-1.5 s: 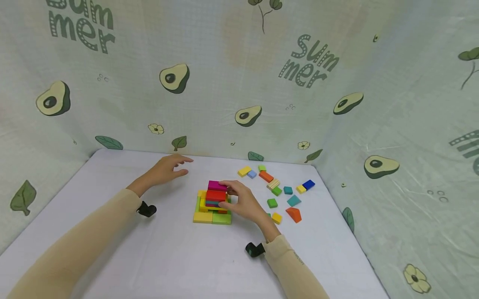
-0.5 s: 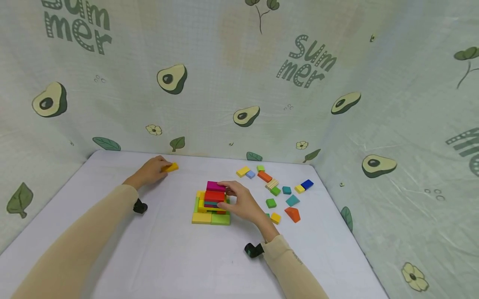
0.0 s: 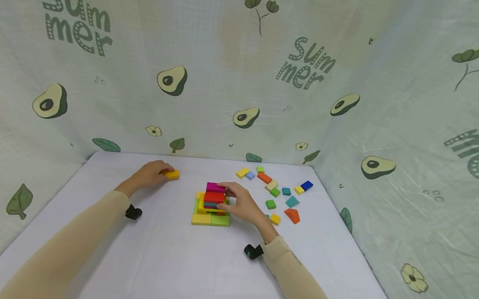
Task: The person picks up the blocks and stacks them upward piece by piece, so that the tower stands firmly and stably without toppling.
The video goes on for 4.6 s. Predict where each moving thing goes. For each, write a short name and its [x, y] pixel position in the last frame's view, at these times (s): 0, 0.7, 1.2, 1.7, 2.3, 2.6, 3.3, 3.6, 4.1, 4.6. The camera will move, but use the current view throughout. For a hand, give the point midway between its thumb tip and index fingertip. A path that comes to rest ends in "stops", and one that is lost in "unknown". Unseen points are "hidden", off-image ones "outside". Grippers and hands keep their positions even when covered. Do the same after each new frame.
golden yellow rectangular block: [172, 175] [200, 186] [213, 195] stops
left hand: [169, 176] [198, 189] [210, 199] [212, 199] [211, 196] [210, 189] stops
right hand: [217, 197] [217, 198] [217, 198] [217, 198] [217, 197] [217, 196] [217, 196] [217, 196] [217, 197] [249, 182]

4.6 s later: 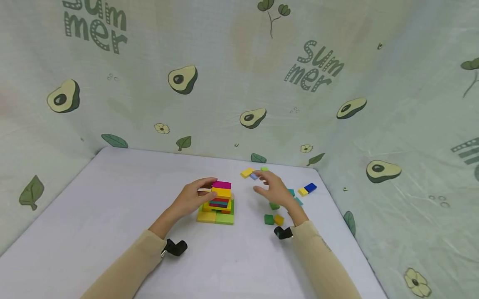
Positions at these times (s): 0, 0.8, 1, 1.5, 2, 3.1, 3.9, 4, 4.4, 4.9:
orange rectangular block: [269, 178] [268, 178] [268, 178] [245, 177] [225, 182] stops
right hand: [254, 182] [270, 180] [271, 179] [247, 179] [227, 185] [228, 184] [247, 176] stops

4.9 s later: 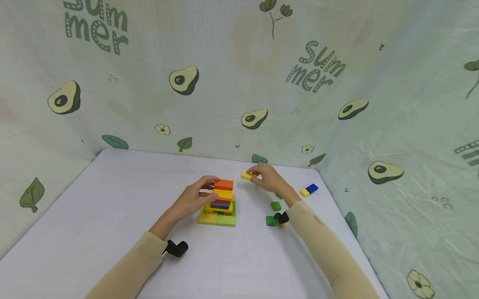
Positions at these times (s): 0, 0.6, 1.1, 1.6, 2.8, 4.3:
pale yellow rectangular block: [249, 176] [232, 188] [228, 191] [227, 191] [223, 191] [223, 190]
right hand: [249, 178] [234, 191] [230, 197] [231, 198] [227, 198] [261, 187]

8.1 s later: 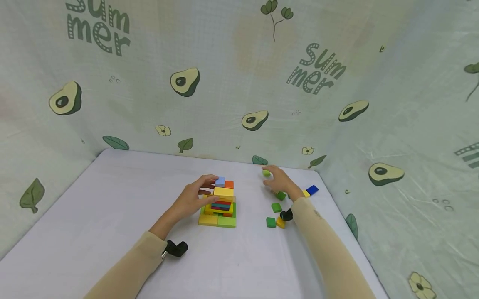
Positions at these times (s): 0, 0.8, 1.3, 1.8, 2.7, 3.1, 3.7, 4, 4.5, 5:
lime green square block: [266, 173] [264, 178] [258, 180] [233, 181] [229, 181] stops
green square block: [276, 208] [276, 208] [276, 208] [276, 208] [276, 208] [276, 208] [276, 208] [275, 208] [255, 196] [228, 191]
right hand: [264, 176] [265, 180] [258, 181] [233, 184] [233, 183] [263, 198] [279, 212] [278, 212] [257, 200] [229, 195]

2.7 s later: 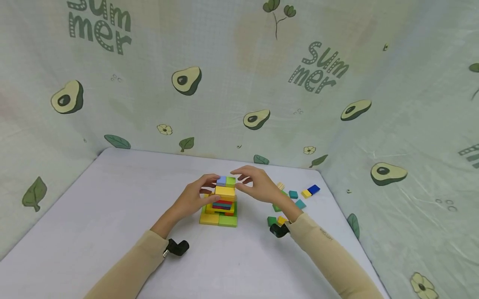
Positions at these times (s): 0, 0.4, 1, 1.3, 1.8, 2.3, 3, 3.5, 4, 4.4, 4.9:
green square block: [276, 208] [276, 208] [277, 208] [276, 207] [256, 196] [229, 190] [228, 191] [222, 190] stops
right hand: [234, 182] [265, 197] [280, 211] [279, 211] [258, 200] [230, 195] [229, 196] [224, 195] [223, 194] [247, 200] [273, 226]

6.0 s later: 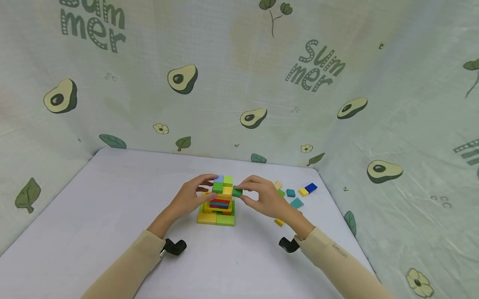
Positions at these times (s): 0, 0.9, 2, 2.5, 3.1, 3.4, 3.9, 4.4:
dark green square block: [237, 192] [228, 188] stops
yellow square block: [279, 222] hidden [280, 221] [276, 218] [238, 182] [222, 178] stops
right hand: [239, 196] [229, 193] [282, 226] [279, 222] [239, 187] [223, 181] stops

